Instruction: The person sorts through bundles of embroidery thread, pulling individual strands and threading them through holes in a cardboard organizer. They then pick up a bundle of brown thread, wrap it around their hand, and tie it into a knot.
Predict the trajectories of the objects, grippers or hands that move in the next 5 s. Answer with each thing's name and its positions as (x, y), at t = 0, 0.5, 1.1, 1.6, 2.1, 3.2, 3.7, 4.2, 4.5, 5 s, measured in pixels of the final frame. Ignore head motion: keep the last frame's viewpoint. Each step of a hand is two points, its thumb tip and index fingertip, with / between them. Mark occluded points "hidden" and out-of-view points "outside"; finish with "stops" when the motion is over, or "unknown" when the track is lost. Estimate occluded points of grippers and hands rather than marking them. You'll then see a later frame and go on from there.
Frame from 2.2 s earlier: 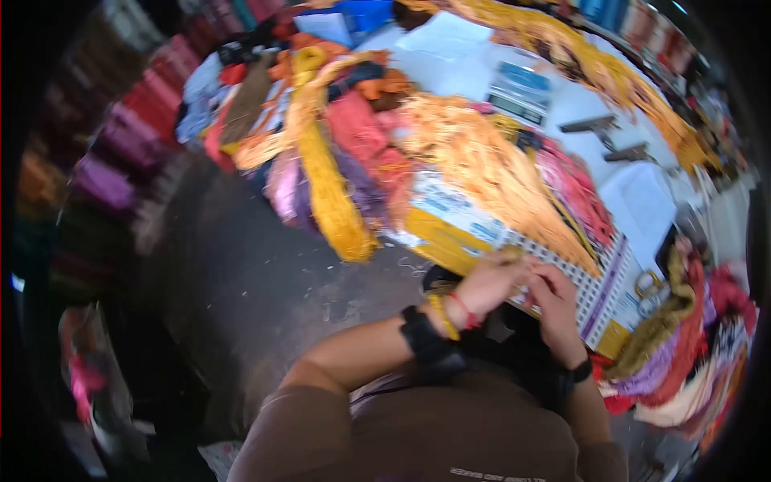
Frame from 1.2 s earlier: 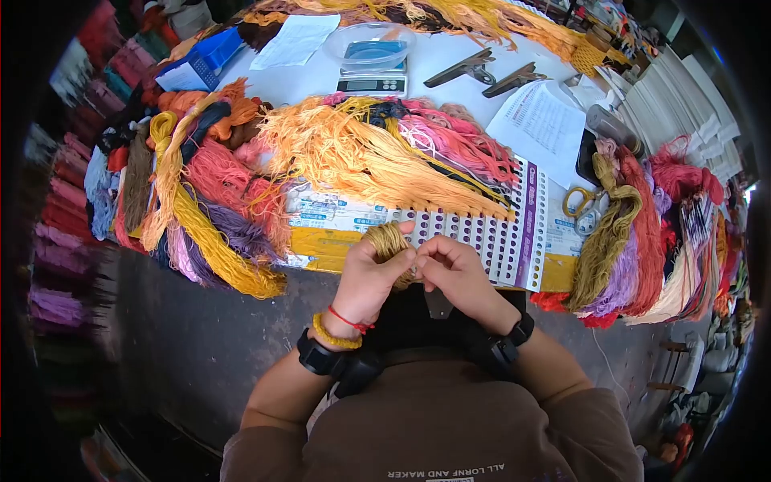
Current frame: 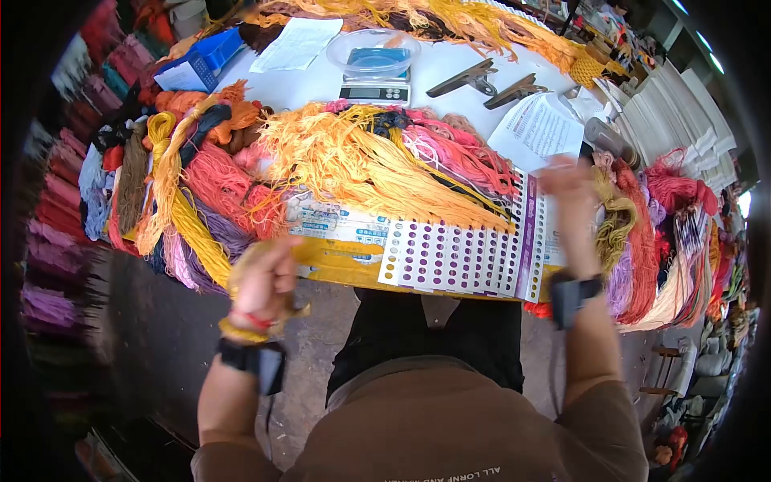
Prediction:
olive-brown thread bundle: (245, 275) (365, 218) (368, 214) (381, 220) (241, 215) (358, 247) (357, 249) (234, 268) (359, 217) (386, 212)
brown thread strand: (530, 205) (405, 219) (403, 217) (408, 219) (345, 225) (342, 220) stops
brown thread strand: hidden hidden hidden hidden hidden hidden (394, 254) (566, 268) (446, 222) (420, 219)
left hand: (281, 239)/(293, 245) (388, 225)/(391, 233) (389, 226)/(389, 228) (398, 227)/(396, 235) (257, 202)/(269, 204) (387, 250)/(393, 237) (374, 249)/(398, 240) (186, 223)/(191, 225) (381, 210)/(392, 221) (408, 226)/(411, 227)
right hand: (562, 181)/(557, 174) (408, 223)/(411, 223) (408, 227)/(410, 223) (412, 226)/(415, 220) (403, 229)/(407, 222) (393, 264)/(395, 264) (409, 248)/(406, 247) (685, 237)/(681, 231) (450, 218)/(448, 214) (426, 223)/(428, 223)

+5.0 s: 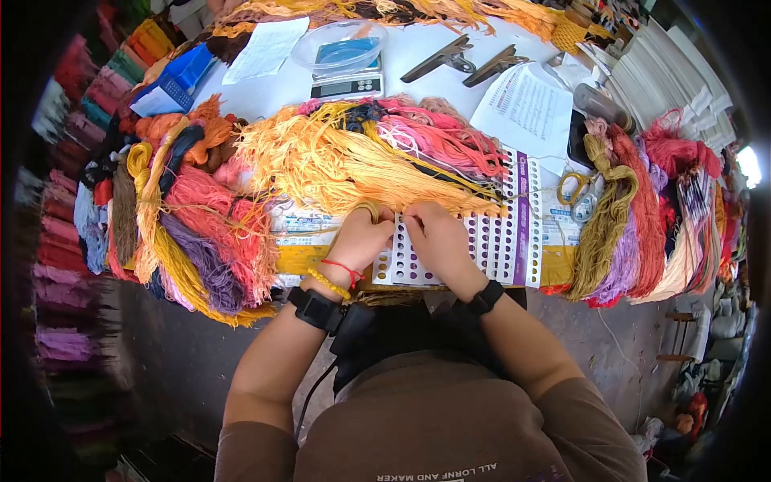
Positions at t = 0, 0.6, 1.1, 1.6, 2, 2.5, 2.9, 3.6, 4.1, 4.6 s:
olive-brown thread bundle: (367, 211) (364, 212) (378, 210) (346, 211) (394, 218) (217, 266) (365, 271) (354, 270) (347, 266) (278, 276)
brown thread strand: (404, 214) (402, 215) (400, 215) (394, 216) (419, 215) (326, 226) hidden hidden hidden hidden
left hand: (392, 223)/(395, 223) (386, 224)/(389, 227) (397, 224)/(400, 226) (369, 219)/(374, 223) (414, 231)/(416, 234) (193, 219)/(199, 220) (352, 238)/(392, 239) (361, 250)/(384, 242) (346, 244)/(370, 241) (236, 262)/(249, 266)
right hand: (409, 218)/(412, 218) (409, 225)/(411, 219) (408, 222)/(411, 221) (410, 229)/(412, 222) (414, 219)/(417, 216) (411, 219)/(416, 208) (383, 264)/(378, 263) (375, 271)/(373, 268) (382, 273)/(384, 272) (578, 187)/(577, 201)

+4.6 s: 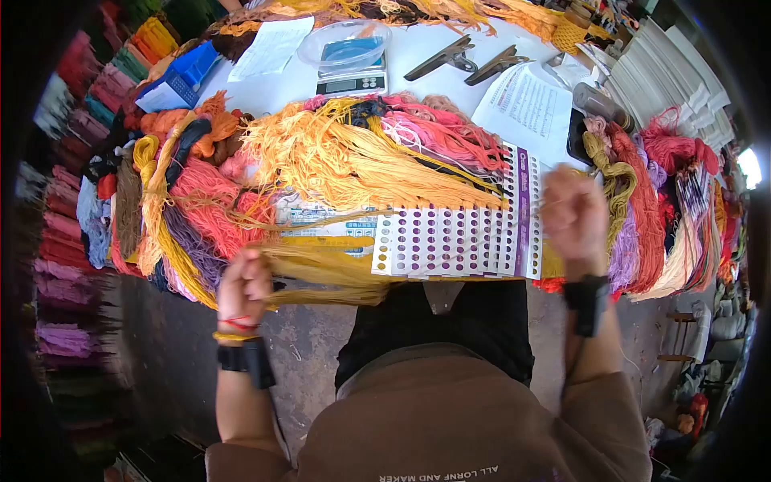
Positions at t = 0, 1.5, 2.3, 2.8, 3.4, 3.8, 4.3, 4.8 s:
olive-brown thread bundle: (283, 265) (392, 201) (362, 206) (387, 208) (217, 261) (372, 236) (377, 240) (377, 243)
brown thread strand: (470, 253) (423, 205) (409, 207) (427, 210) (330, 216) hidden hidden hidden
left hand: (241, 251)/(254, 254) (415, 214)/(419, 214) (384, 211)/(388, 213) (409, 204)/(420, 205) (169, 216)/(181, 217) (390, 226)/(408, 221) stops
right hand: (575, 176)/(575, 190) (427, 215)/(430, 211) (425, 218)/(428, 210) (430, 215)/(431, 209) (423, 218)/(427, 211) (395, 248)/(395, 241) (394, 250)/(396, 250) (401, 248)/(401, 250)

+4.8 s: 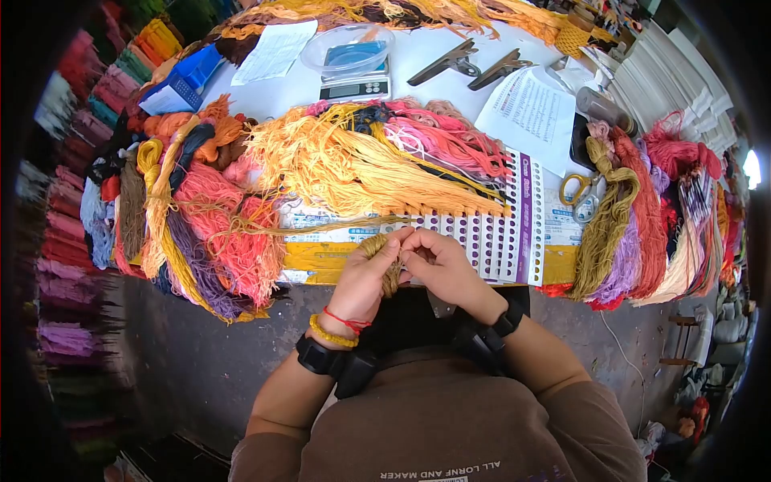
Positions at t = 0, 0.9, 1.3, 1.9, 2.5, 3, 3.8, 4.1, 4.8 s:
olive-brown thread bundle: (379, 251) (364, 250) (362, 251) (242, 309) (394, 222) (408, 208) (390, 212) (382, 210) (397, 218)
brown thread strand: hidden (397, 248) (405, 267) (524, 277) (458, 244) (437, 209) (432, 213) (428, 213) (444, 216)
left hand: (394, 239)/(411, 232) (379, 234)/(398, 233) (379, 233)/(402, 230) (212, 289)/(217, 299) (418, 217)/(428, 226) (432, 220)/(435, 218) (413, 220)/(415, 225) (407, 212)/(409, 220) (415, 214)/(433, 220)
right hand: (403, 256)/(403, 257) (410, 253)/(408, 255) (414, 257)/(412, 259) (679, 200)/(675, 205) (457, 215)/(457, 216) (445, 217)/(447, 215) (445, 225)/(446, 219) (455, 230)/(456, 227) (449, 225)/(453, 224)

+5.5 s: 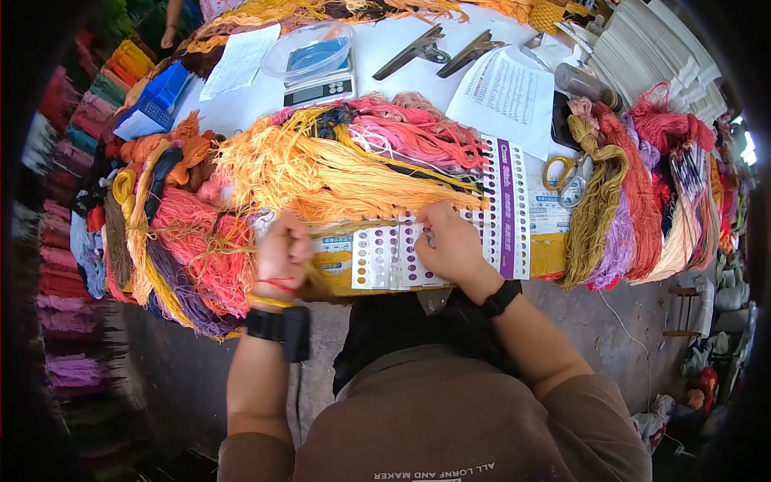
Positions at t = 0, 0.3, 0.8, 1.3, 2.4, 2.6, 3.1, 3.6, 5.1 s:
olive-brown thread bundle: (295, 253) (177, 259) (367, 275) (349, 270) (346, 270) (342, 273) (286, 289) (311, 254) (376, 215)
brown thread strand: (361, 224) (329, 230) hidden hidden hidden hidden hidden hidden hidden
brown thread strand: hidden hidden hidden hidden hidden hidden (431, 267) (507, 201) (425, 216)
left hand: (282, 209)/(288, 227) (134, 208)/(146, 207) (360, 239)/(396, 236) (365, 255)/(381, 245) (373, 267)/(378, 261) (370, 267)/(375, 261) (256, 267)/(263, 273) (325, 248)/(343, 249) (400, 213)/(414, 213)
right hand: (427, 231)/(427, 218) (427, 234)/(426, 221) (377, 273)/(378, 272) (387, 265)/(385, 268) (382, 271)/(386, 273) (386, 269)/(389, 271) (511, 212)/(507, 223) (543, 176)/(540, 166) (439, 222)/(439, 217)

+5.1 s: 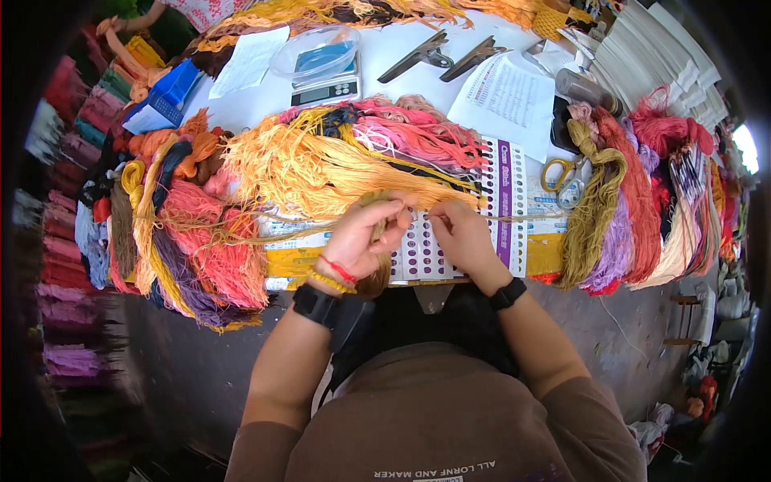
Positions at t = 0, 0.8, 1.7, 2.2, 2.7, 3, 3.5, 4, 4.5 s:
olive-brown thread bundle: (376, 207) (245, 236) (353, 253) (340, 239) (176, 259) (320, 206) (425, 215) (439, 204) (429, 206)
brown thread strand: (424, 211) (353, 223) hidden hidden hidden hidden hidden hidden hidden
brown thread strand: hidden hidden hidden (386, 269) (480, 219) (494, 194) (461, 209) (456, 206) (454, 208)
left hand: (399, 206)/(413, 206) (256, 214)/(279, 217) (362, 234)/(383, 234) (348, 238)/(367, 237) (143, 210)/(151, 209) (352, 203)/(363, 203) (445, 217)/(447, 224) (452, 217)/(453, 217) (442, 217)/(440, 221)
right hand: (438, 219)/(438, 214) (435, 215)/(437, 208) (390, 256)/(389, 259) (400, 241)/(397, 241) (694, 211)/(695, 211) (536, 187)/(534, 182) (464, 213)/(465, 211) (463, 212)/(465, 210) (460, 220)/(465, 213)

